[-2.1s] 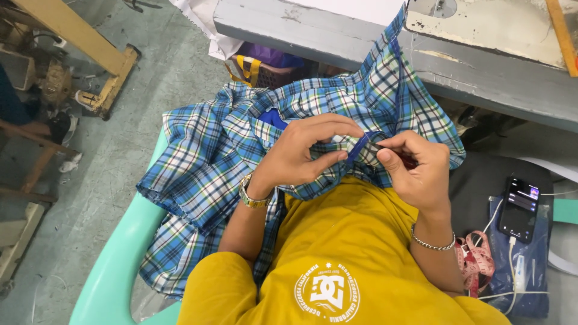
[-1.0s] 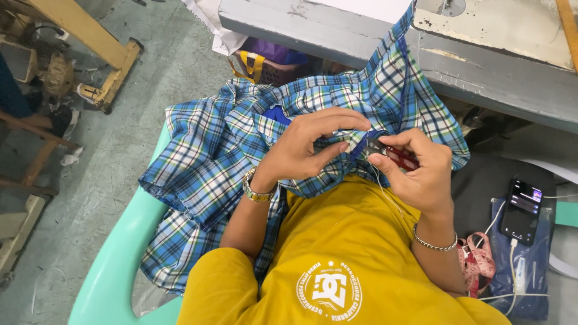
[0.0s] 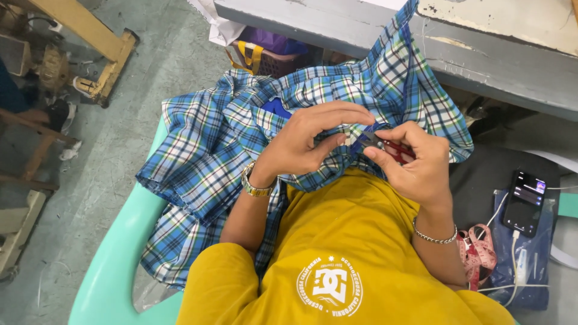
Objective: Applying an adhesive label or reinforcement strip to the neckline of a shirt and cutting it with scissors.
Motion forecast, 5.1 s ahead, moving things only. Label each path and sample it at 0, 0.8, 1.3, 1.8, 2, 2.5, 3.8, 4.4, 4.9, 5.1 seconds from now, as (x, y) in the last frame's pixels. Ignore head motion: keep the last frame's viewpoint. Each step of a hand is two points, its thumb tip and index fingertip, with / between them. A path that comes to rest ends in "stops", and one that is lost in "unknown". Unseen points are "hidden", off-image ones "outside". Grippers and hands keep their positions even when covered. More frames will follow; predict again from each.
blue plaid garment: (284, 134) (283, 134) (285, 132) (291, 136) (291, 137) (293, 134) (296, 135) stops
red thread snips: (388, 146) (380, 147) (381, 146) (375, 141) (374, 135) (371, 130) (368, 134) stops
left hand: (346, 132)/(375, 119) (352, 138)/(379, 127) (350, 138)/(377, 125) (308, 98)/(311, 67) (210, 64)/(184, 38) (284, 102)/(266, 76) (299, 121)/(292, 101) (302, 126)/(294, 102) stops
right hand: (370, 148)/(381, 136) (361, 143)/(374, 142) (360, 143)/(372, 141) (358, 139)/(363, 126) (358, 134)/(360, 122) (354, 131)/(356, 128) (351, 134)/(353, 131) stops

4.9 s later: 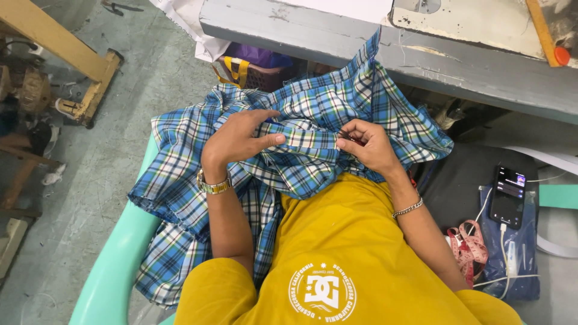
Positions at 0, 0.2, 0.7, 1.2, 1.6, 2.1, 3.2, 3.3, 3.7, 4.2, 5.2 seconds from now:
blue plaid garment: (285, 147) (286, 147) (285, 146) (287, 141) (287, 146) (286, 145) (278, 143) (278, 142) (278, 140) (280, 139) (292, 136)
red thread snips: (351, 139) (352, 139) (351, 138) (353, 134) (351, 138) (351, 139) (364, 128) (364, 127) (362, 127) (399, 118) (396, 142)
left hand: (289, 135)/(281, 113) (289, 136)/(281, 113) (289, 136)/(282, 118) (288, 136)/(282, 123) (288, 134)/(282, 128) (288, 130)/(287, 130) (333, 131)/(336, 126) (333, 132)/(336, 126) (331, 131)/(333, 127) (326, 126)/(328, 127) (322, 177)/(332, 178)
right hand: (336, 140)/(338, 137) (336, 140)/(338, 138) (337, 140)/(338, 137) (336, 141)/(339, 136) (335, 141)/(338, 137) (335, 141)/(338, 138) (349, 127)/(346, 130) (349, 127)/(345, 131) (348, 129)/(345, 131) (388, 118)/(377, 112) (390, 140)/(381, 130)

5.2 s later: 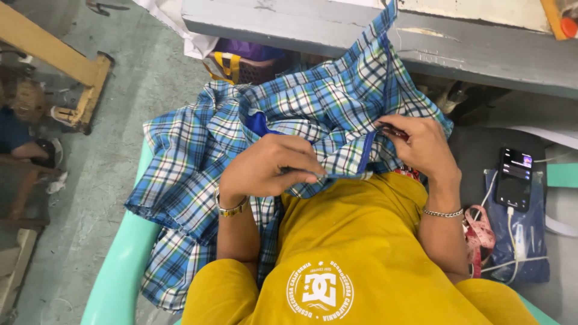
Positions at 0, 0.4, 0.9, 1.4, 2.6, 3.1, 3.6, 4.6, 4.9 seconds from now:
blue plaid garment: (284, 135) (280, 148) (301, 137) (292, 133) (289, 148) (300, 155) (294, 156) (307, 165) (318, 165)
red thread snips: (395, 133) (417, 148) (417, 146) (409, 148) (476, 124) (509, 69) (522, 50) stops
left hand: (319, 176)/(328, 177) (252, 84)/(265, 94) (324, 10)/outside (390, 161)/(373, 160) (384, 241)/(365, 224) (392, 243)/(367, 222) (389, 240)/(364, 223) (394, 227)/(395, 216) (390, 286)/(398, 287)
right hand: (389, 131)/(379, 121) (402, 146)/(402, 154) (404, 144)/(400, 148) (396, 137)/(392, 142) (473, 106)/(477, 106) (503, 74)/(508, 64) (449, 128)/(423, 102) (406, 145)/(394, 125) (388, 96)/(379, 70)

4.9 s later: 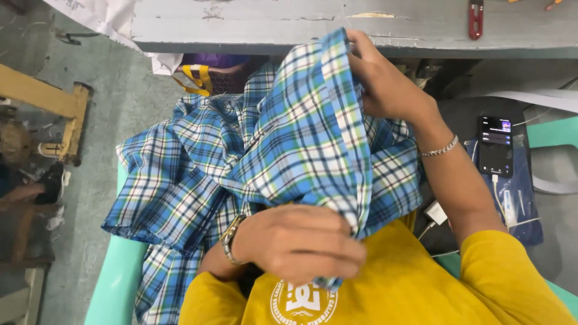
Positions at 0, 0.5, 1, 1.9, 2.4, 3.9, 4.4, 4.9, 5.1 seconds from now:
blue plaid garment: (275, 162) (300, 128) (189, 115) (276, 153) (262, 170) hidden (318, 136) (243, 163) (243, 163)
left hand: (347, 268)/(359, 268) (170, 48)/(185, 32) outside (386, 156)/(374, 118) (352, 145)/(351, 139) unknown
right hand: (342, 85)/(324, 61) (440, 31)/(456, 34) (342, 55)/(330, 50) (392, 144)/(406, 110) (358, 157)/(386, 114) unknown

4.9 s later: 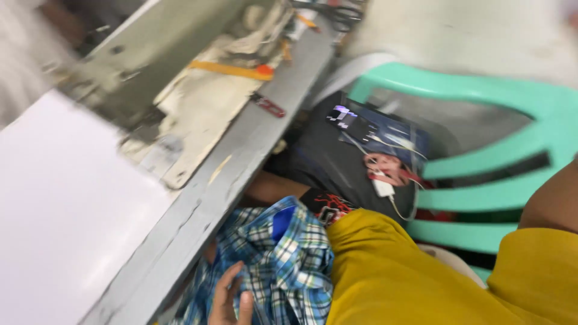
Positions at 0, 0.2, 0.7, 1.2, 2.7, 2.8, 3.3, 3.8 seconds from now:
roll of white tape: hidden (324, 144) (347, 305) (338, 265) (318, 272) (314, 274) (322, 287) (351, 289)
left hand: (246, 289)/(242, 269) outside/(233, 315) (335, 320)/(304, 308) (321, 296)/(280, 274) (250, 276)/(280, 260) (232, 276)/(261, 262) (235, 264)/(264, 259) (339, 272)/(332, 266)
right hand: (455, 122)/(477, 54) (378, 211)/(354, 162) (397, 303)/(336, 279) (380, 244)/(347, 236) (354, 285)/(314, 260) (349, 281)/(310, 257) (363, 306)/(316, 284) (343, 286)/(316, 281)

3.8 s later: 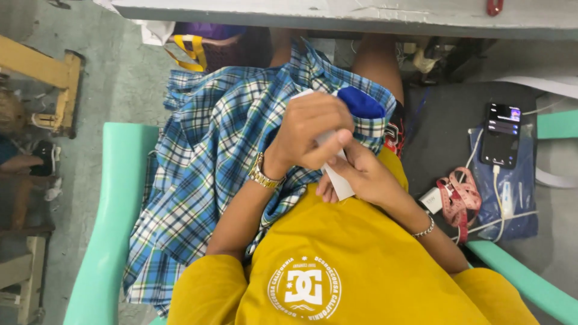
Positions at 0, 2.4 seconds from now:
roll of white tape: (331, 162) (341, 141)
left hand: (348, 130)/(347, 128) (354, 90)/(366, 107)
right hand: (329, 156)/(317, 134) (437, 74)/(441, 89)

